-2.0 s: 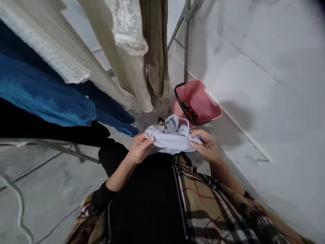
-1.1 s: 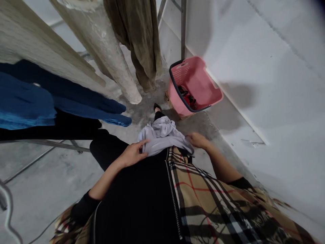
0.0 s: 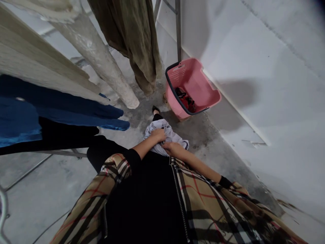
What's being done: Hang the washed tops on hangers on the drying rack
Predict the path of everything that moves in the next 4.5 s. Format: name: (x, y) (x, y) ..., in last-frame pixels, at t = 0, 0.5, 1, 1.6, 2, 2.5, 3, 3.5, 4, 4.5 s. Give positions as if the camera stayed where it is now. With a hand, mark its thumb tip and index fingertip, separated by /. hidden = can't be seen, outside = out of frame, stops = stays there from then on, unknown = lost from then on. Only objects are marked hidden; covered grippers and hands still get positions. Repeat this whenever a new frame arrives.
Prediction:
light grey hooded top: (165, 136) (163, 137) (160, 133) (172, 111) (169, 129) (140, 156) (103, 184) (94, 172) (100, 168) (120, 147)
left hand: (168, 134)/(165, 131) (154, 127)/(157, 128) (146, 117)/(150, 117) (130, 126)/(100, 72) (117, 103)/(124, 98) unknown
right hand: (165, 150)/(161, 151) (170, 150)/(167, 142) (170, 139)/(169, 134) unknown

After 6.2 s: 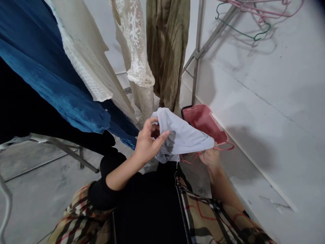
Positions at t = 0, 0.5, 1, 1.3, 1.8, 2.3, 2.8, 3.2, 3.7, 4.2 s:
light grey hooded top: (178, 136) (169, 141) (169, 145) (165, 146) (160, 145) (162, 143) (167, 142) (162, 136) (174, 127) (250, 140)
coral red hanger: (204, 150) (192, 154) (193, 151) (190, 137) (179, 133) (164, 130) (160, 137) (151, 117) (164, 99) (318, 32)
left hand: (168, 132)/(162, 123) (165, 124)/(161, 130) (160, 134)/(161, 121) (166, 140)/(164, 139) (155, 136)/(156, 134) (143, 137)/(149, 135) (142, 143)/(145, 141) (138, 129)/(139, 128) (142, 111)/(144, 109) (154, 117)/(151, 102)
right hand: (201, 141)/(203, 149) (193, 144)/(198, 154) (192, 139)/(197, 151) (179, 135)/(184, 141) (183, 145)/(182, 139) unknown

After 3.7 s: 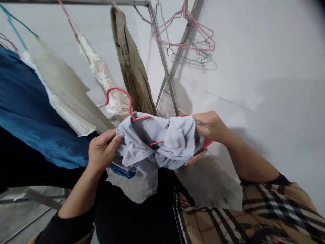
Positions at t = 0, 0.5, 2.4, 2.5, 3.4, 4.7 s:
light grey hooded top: (157, 142) (217, 136) (153, 70) stops
coral red hanger: (138, 122) (210, 70) (139, 54) stops
white wire hanger: (161, 30) (161, 30) hidden hidden (168, 150) (162, 143)
left hand: (123, 136)/(126, 134) (136, 138)/(131, 126) (143, 148)/(145, 143) (146, 147)/(148, 142) (166, 151)/(168, 151) (160, 144)/(163, 141)
right hand: (190, 120)/(199, 128) (280, 91)/(283, 101) unknown

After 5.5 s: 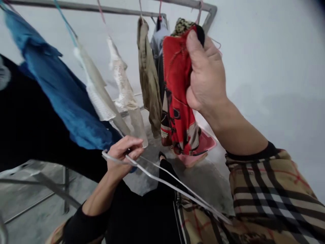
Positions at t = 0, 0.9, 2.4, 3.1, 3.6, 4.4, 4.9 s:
white wire hanger: (157, 175) outside (125, 129) (134, 125) (163, 134) (162, 156) (153, 152)
red patterned top: (180, 91) (98, 142) (149, 155) (147, 155) (129, 168) (128, 165) (144, 166)
left hand: (142, 148)/(143, 142) (66, 128)/(82, 135) (144, 156)/(141, 159) (138, 149)/(140, 147) (124, 143)/(126, 143) (128, 150)/(129, 139) (135, 151)/(139, 146)
right hand: (188, 36)/(184, 35) (104, 16)/(123, 54) (123, 124)/(123, 128) (145, 117)/(142, 119) (182, 137)/(179, 135) (175, 153)/(171, 157) (164, 150)/(161, 152)

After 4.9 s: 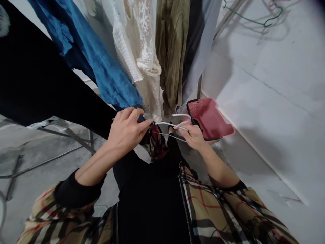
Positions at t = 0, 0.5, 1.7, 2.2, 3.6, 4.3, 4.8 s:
white wire hanger: (165, 129) (174, 121) (145, 112) (144, 106) outside outside hidden
red patterned top: (155, 142) (150, 139) (160, 131) (159, 127) (245, 114) (235, 4) (229, 49)
left hand: (147, 125)/(151, 122) (149, 124)/(153, 119) (123, 125)/(127, 124) (119, 119)/(121, 116) (150, 129)/(150, 121) (156, 124)/(154, 121) (163, 125)/(161, 124)
right hand: (178, 130)/(174, 131) (157, 147)/(156, 135) (198, 121)/(194, 113) (199, 104)/(190, 103) outside outside (217, 84)/(212, 86)

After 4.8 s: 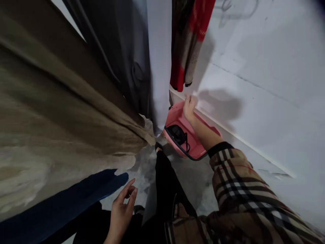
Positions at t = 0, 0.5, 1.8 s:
left hand: (137, 191)/(135, 181) (160, 191)/(153, 184) (145, 184)/(142, 180)
right hand: (189, 92)/(184, 93) (181, 132)/(188, 129) unknown

